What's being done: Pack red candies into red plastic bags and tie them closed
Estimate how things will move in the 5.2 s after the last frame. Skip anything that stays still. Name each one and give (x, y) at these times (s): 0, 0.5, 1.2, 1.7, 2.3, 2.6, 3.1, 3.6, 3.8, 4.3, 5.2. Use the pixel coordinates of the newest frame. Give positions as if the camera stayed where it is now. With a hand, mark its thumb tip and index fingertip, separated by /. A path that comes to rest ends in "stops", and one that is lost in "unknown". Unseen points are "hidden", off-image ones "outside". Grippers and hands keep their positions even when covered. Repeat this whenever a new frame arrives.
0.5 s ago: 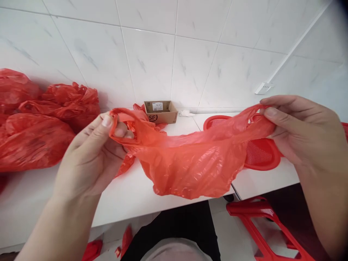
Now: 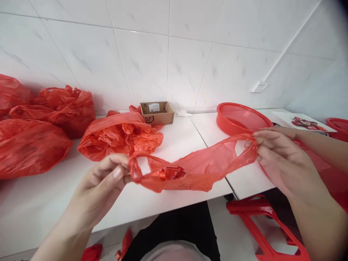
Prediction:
red plastic bag: (190, 171) (188, 170) (176, 166) (171, 163) (173, 149) (175, 165) (173, 166) (174, 161) (181, 171) (182, 172) (177, 177)
left hand: (123, 167)/(128, 162) (176, 185)/(175, 173) (160, 140)/(158, 142) (147, 135)/(147, 119) (146, 116)/(140, 90) (186, 134)/(183, 112) (181, 122)/(181, 137) (173, 145)/(177, 146) (169, 139)/(177, 136) (146, 168)/(147, 179) (167, 163)/(172, 165)
right hand: (257, 145)/(257, 134) (182, 176)/(180, 169) (195, 132)/(203, 118) (196, 124)/(197, 118) (227, 103)/(230, 95) (195, 103)/(192, 96) (182, 129)/(178, 121) (180, 126)/(172, 126) (178, 135)/(171, 133) (206, 141)/(208, 148) (188, 153)/(188, 158)

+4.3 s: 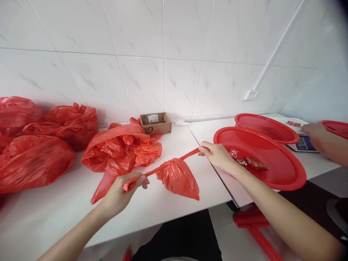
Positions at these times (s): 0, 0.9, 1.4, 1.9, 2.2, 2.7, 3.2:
red plastic bag: (178, 178) (176, 185) (177, 182) (179, 188) (174, 185) (179, 195) (171, 187)
left hand: (144, 176)/(146, 187) (166, 170)/(171, 173) (170, 170)/(167, 171) (158, 187)/(160, 200) (153, 183)/(163, 193) (175, 170)/(177, 184) (176, 177)/(177, 177)
right hand: (201, 148)/(203, 154) (186, 160)/(186, 166) (184, 163)/(186, 167) (191, 159)/(198, 168) (188, 153)/(194, 162) (166, 157)/(163, 147) (182, 172)/(181, 168)

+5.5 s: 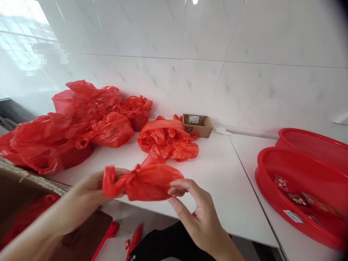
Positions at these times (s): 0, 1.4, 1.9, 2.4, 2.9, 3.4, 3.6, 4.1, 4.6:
red plastic bag: (150, 182) (189, 193) hidden hidden hidden hidden hidden hidden hidden
red plastic bag: (185, 150) (185, 150) (185, 150) (185, 150) (187, 148) (219, 165) (213, 175) (200, 183) (195, 172)
large red bag stuffed with plastic bags: (159, 138) (159, 138) (159, 138) (159, 138) (156, 137) (152, 134) stops
left hand: (142, 189)/(144, 179) (167, 187)/(166, 185) unknown
right hand: (172, 200)/(170, 186) (208, 181)/(204, 184) (202, 188)/(202, 191) (191, 165)/(192, 153) (191, 163)/(192, 150) (232, 162)/(224, 160) (225, 167)/(216, 165) (234, 168)/(236, 169) (204, 186)/(202, 180)

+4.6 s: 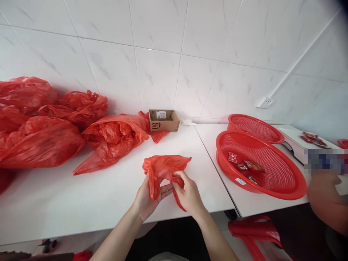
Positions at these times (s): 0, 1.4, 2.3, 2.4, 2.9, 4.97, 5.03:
red plastic bag: (165, 170) (177, 177) (174, 180) (176, 181) (181, 180) (177, 179) (177, 179)
handful of small red wrapped candies: (250, 167) (250, 167) (250, 167) (250, 167) hidden (179, 179) (179, 179)
left hand: (156, 170)/(165, 169) (156, 177)/(154, 173) (155, 187)/(160, 174) (155, 186)/(161, 177) (164, 183)/(163, 167) (163, 188)/(160, 170) (164, 188)/(160, 170)
right hand: (175, 181)/(172, 176) (192, 173)/(185, 172) (196, 187)/(180, 168) (196, 189)/(181, 169) unknown

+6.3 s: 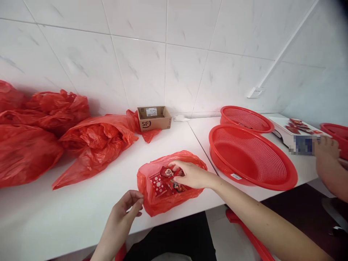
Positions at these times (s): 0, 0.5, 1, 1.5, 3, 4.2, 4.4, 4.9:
red plastic bag: (170, 183) (170, 182) (169, 182) (170, 181) (172, 168) (154, 170) (161, 169) (157, 177)
red plastic colander basket: (251, 157) (251, 157) (250, 156) hidden (269, 167) stops
left hand: (144, 195)/(143, 200) (145, 190)/(139, 194) (150, 189)/(143, 193) (137, 195)/(136, 193) (125, 120)/(130, 129) (169, 147)/(169, 155) (158, 149)/(165, 151) (154, 149)/(163, 142)
right hand: (176, 179)/(167, 168) (224, 168)/(224, 157) (233, 176)/(224, 166) unknown

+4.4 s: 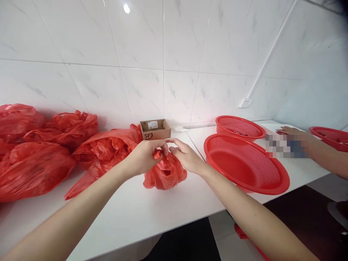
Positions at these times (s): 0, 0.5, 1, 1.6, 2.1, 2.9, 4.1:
red plastic bag: (164, 173) (161, 179) (157, 183) (166, 181) (168, 185) (170, 185) (165, 192)
left hand: (161, 155)/(167, 157) (158, 155)/(165, 149) (132, 163)/(135, 165) (160, 167)/(161, 168) (155, 175)/(159, 182) (156, 175)/(160, 176) (147, 187)/(154, 186)
right hand: (169, 147)/(162, 143) (166, 158)/(163, 154) (186, 171)/(189, 180) (175, 178)/(178, 164) (184, 175)/(187, 159) (181, 173)/(187, 159) (186, 176)/(187, 167)

